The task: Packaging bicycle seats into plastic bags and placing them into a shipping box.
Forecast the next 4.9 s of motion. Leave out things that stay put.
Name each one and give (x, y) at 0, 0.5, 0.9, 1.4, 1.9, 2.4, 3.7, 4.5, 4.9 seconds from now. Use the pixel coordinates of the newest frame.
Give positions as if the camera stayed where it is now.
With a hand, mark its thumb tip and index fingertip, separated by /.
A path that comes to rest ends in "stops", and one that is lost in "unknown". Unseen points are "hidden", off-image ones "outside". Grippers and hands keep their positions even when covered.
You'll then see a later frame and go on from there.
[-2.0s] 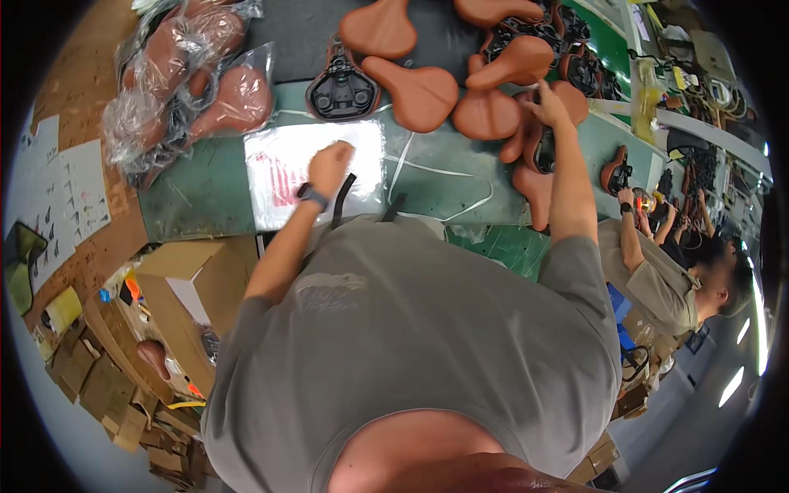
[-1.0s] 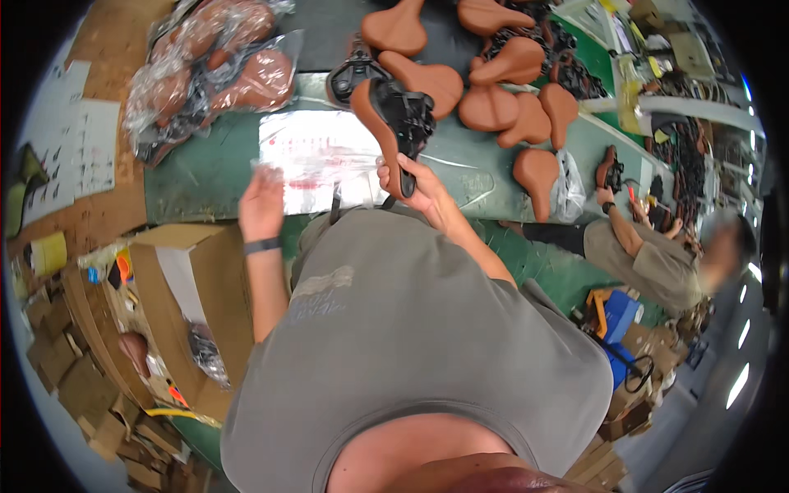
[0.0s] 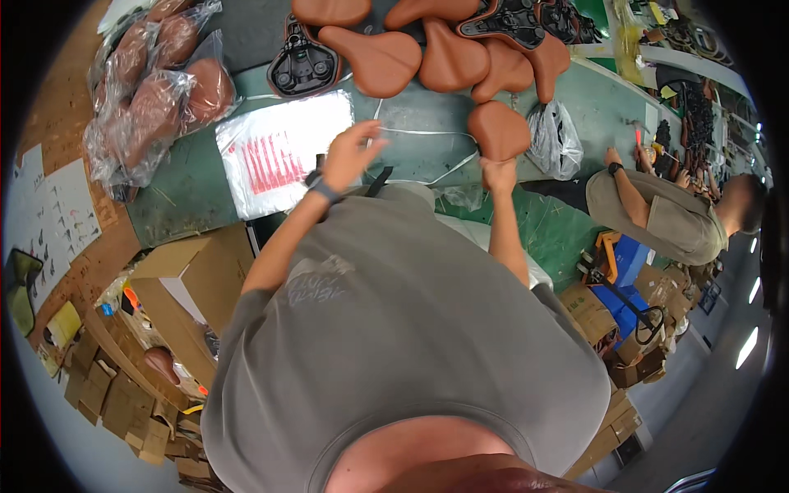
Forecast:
brown bicycle seat: (498, 131) (397, 166) (379, 181) (419, 165) (298, 111) (305, 126) (165, 100) stops
brown bicycle seat: (376, 59) (376, 59) (376, 59) (376, 59) (376, 59) (376, 59) (443, 166) (335, 123) (326, 96)
clear plastic bag: hidden hidden hidden (303, 147) (288, 159) (301, 96) (166, 102) stops
clear plastic bag: hidden hidden hidden hidden hidden hidden (300, 145) (286, 150) (282, 162)
left hand: (379, 142)/(375, 120) (388, 151)/(376, 125) (348, 138)/(348, 138) (335, 150)/(329, 152) (294, 174)/(301, 171) (245, 139)/(244, 127) (339, 142)/(331, 140) (312, 164)/(309, 160) (191, 219)/(195, 213)
right hand: (483, 162)/(506, 157) (410, 216)/(440, 178) (399, 227)/(424, 188) (419, 186)/(411, 189) (325, 165)/(322, 155) (335, 162)/(327, 109) (436, 180)/(427, 189) (337, 185)/(334, 159) (316, 183)/(306, 164)

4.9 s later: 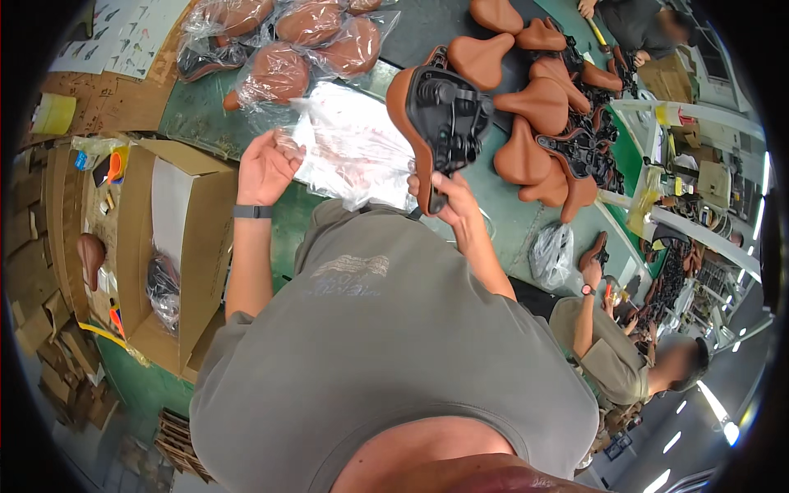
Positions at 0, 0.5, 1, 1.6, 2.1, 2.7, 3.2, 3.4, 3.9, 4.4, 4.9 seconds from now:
brown bicycle seat: (440, 123) (381, 97) (183, 124) stops
brown bicycle seat: (434, 59) (429, 74) (425, 84) (470, 208) (411, 139) (423, 114) (236, 135) stops
brown bicycle seat: (478, 58) (478, 58) (478, 58) (478, 58) (478, 58) (478, 58) (476, 45) (497, 68) (501, 235) (458, 192) (440, 127)
clear plastic bag: (349, 150) (369, 90) (181, 124) stops
clear plastic bag: hidden hidden (371, 126) (362, 146) (350, 150) (421, 101) (236, 135) stops
clear plastic bag: hidden hidden hidden hidden hidden hidden hidden (369, 135) (363, 139) (361, 136) (350, 141)
left hand: (278, 130)/(287, 128) outside/(280, 2) (371, 136)/(377, 125) (378, 163)/(373, 158) (395, 174)/(394, 174) (448, 106)/(450, 106) (335, 83)/(330, 74) (393, 144)/(396, 135) (422, 160)/(415, 156) (396, 152)/(395, 153) (290, 131)/(299, 126)
right hand: (426, 178)/(416, 160) (426, 145)/(422, 146) (456, 67)/(436, 87) (447, 230)/(482, 224) (412, 194)/(409, 173) (445, 160)/(452, 127) (471, 72)/(481, 41) (501, 88)/(515, 63) (534, 233)/(514, 225) (444, 229)/(445, 213) (430, 167)/(422, 155)

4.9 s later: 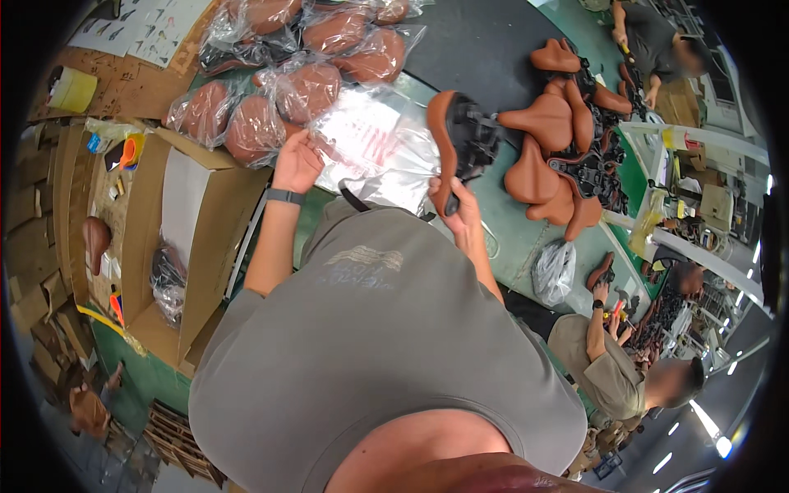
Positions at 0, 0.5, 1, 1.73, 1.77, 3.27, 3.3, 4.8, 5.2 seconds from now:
brown bicycle seat: (462, 142) (450, 139) (464, 122) (458, 134) (453, 125) (262, 68) stops
brown bicycle seat: (530, 175) (530, 175) (530, 175) (530, 175) (530, 175) (476, 189) (466, 178) (481, 134) (319, 9)
clear plastic bag: (374, 148) (363, 147) (373, 141) (459, 117) (452, 112) (261, 65) stops
clear plastic bag: hidden hidden hidden hidden hidden (381, 161) (380, 161) (474, 113) (308, 9)
left hand: (315, 132)/(325, 127) (425, 169)/(423, 170) (426, 161)/(428, 160) (454, 81)/(460, 78) (444, 69)/(451, 65) (431, 194)/(433, 193) (429, 195)/(431, 193) (516, 138)/(524, 139) outside
right hand: (448, 179)/(441, 167) (448, 195)/(444, 174) (462, 176)/(455, 156) (485, 153)/(479, 145) (497, 143)/(473, 146) (456, 224)/(463, 210) (451, 215)/(456, 203) (476, 181)/(491, 153) (526, 216)/(561, 226)

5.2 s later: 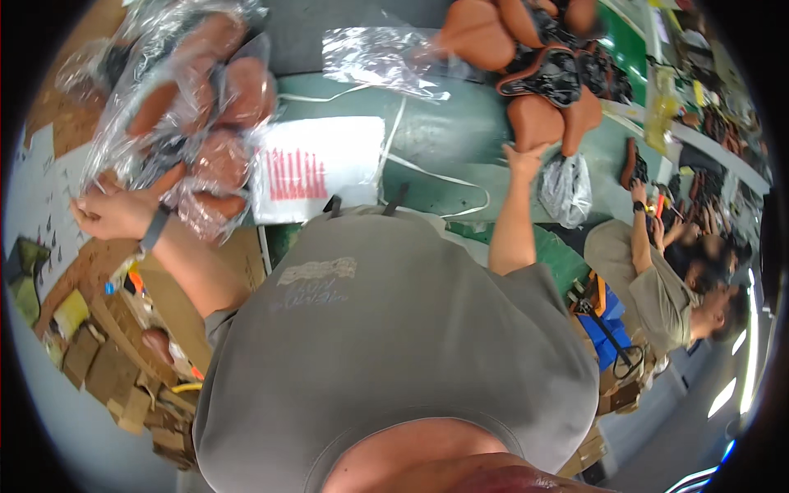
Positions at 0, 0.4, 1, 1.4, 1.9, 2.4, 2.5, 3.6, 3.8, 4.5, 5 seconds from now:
brown bicycle seat: (160, 105) (138, 134) stops
brown bicycle seat: (534, 123) (491, 165) (471, 201) (465, 198) (467, 193) (463, 191) (463, 190) (332, 176) (355, 171) (128, 146) (105, 127)
brown bicycle seat: (542, 74) (542, 74) (542, 74) (542, 74) (542, 74) (542, 74) (542, 74) (542, 74) (542, 74) (542, 74) (544, 143)
clear plastic bag: (154, 111) (137, 135) stops
clear plastic bag: (385, 62) (385, 62) (384, 77) (347, 128) (298, 181) (305, 171) (301, 177) (289, 226) (267, 228) (134, 144) (105, 127)
left hand: (95, 180)/(91, 178) (388, 111)/(389, 98) (360, 113)/(358, 107) (345, 121)/(345, 120) (300, 194)/(289, 180) (307, 187)/(314, 180) (301, 194)/(305, 182) (309, 256)/(316, 247) (184, 264)/(188, 261) (139, 193)/(143, 175) (346, 163)/(342, 149)
right hand: (503, 144)/(549, 141) (472, 189)/(478, 175) (460, 216)/(452, 218) (453, 215)/(449, 215) (454, 209)/(453, 212) (445, 213)/(451, 210) (447, 212)/(453, 211) (349, 247)/(343, 227) (344, 253)/(331, 227) (312, 180)/(321, 141) (503, 134)/(529, 163)

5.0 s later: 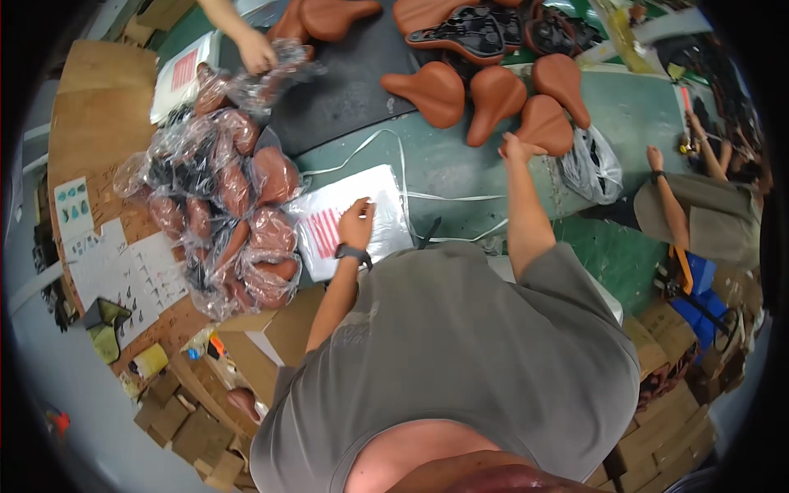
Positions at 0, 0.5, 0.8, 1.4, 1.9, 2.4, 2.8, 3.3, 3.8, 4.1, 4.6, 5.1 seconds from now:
brown bicycle seat: (544, 126) (481, 213) (465, 214) (309, 237) (300, 217) (303, 185) (188, 256) stops
bicycle seat in clear bag: (271, 76) (271, 76) (271, 76) (271, 76) (271, 76) (271, 76) (317, 97) (240, 138) (271, 257) (187, 245) (161, 231) (161, 235)
brown bicycle seat: hidden hidden hidden hidden hidden hidden hidden hidden hidden hidden (462, 192) (410, 185)
clear plastic bag: (349, 222) (352, 222) (348, 221) (313, 257) (300, 262) (295, 182) (187, 255) stops
left hand: (369, 208)/(363, 197) (383, 215)/(378, 217) (382, 213)/(378, 215) (331, 255)/(335, 254) (256, 273)/(260, 266) (249, 243)/(246, 230) (206, 259)/(193, 259) (289, 174)/(272, 162) (307, 209)/(311, 174) (198, 241)/(182, 233) (156, 238)/(159, 242) (315, 202)/(316, 196)
right hand: (505, 135)/(544, 152) (502, 230)/(491, 231) (473, 222)/(472, 226) (343, 251)/(345, 241) (333, 259)/(328, 237) (333, 202)/(334, 191) (329, 66)/(365, 63) (252, 104)/(259, 99) (221, 203)/(216, 195) (178, 222)/(159, 202) (402, 224)/(402, 209) (440, 218)/(466, 178)

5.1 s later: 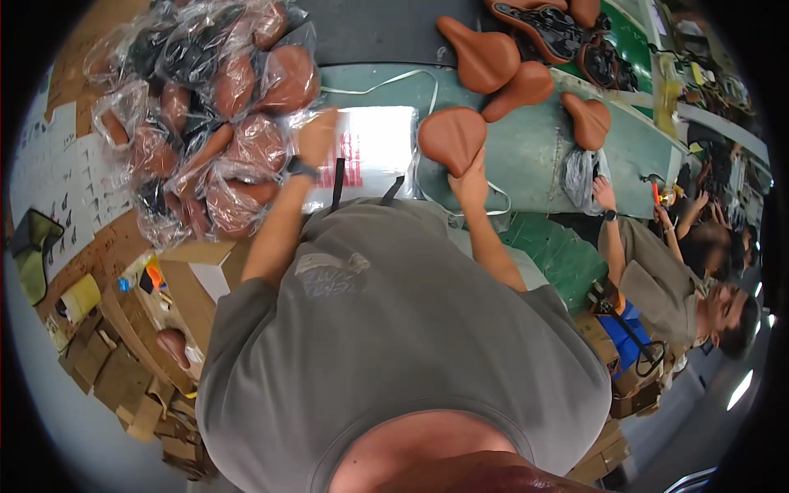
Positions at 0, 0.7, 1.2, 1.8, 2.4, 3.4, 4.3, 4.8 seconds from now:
brown bicycle seat: (451, 138) (468, 201) (286, 166) (294, 160) (317, 153) (193, 96) stops
brown bicycle seat: (521, 90) (521, 90) (521, 90) (521, 90) (521, 90) (524, 104) (458, 207) (339, 154)
clear plastic bag: (360, 154) (345, 160) (315, 199) (300, 191) (310, 139) (197, 98) stops
clear plastic bag: hidden hidden hidden hidden hidden (356, 151) (343, 161) (316, 192)
left hand: (332, 121)/(334, 114) (386, 150)/(384, 149) (309, 190)/(314, 187) (314, 191)/(321, 190) (290, 190)/(294, 187) (250, 134)/(243, 128) (390, 152)/(391, 152) (340, 168)/(348, 167)
right hand: (449, 180)/(490, 151) (465, 211)/(466, 206) (314, 193)/(314, 177) (321, 203)/(319, 180) (368, 182)/(374, 134) (494, 125)/(531, 122) (461, 215)/(450, 221) (354, 189)/(357, 171)

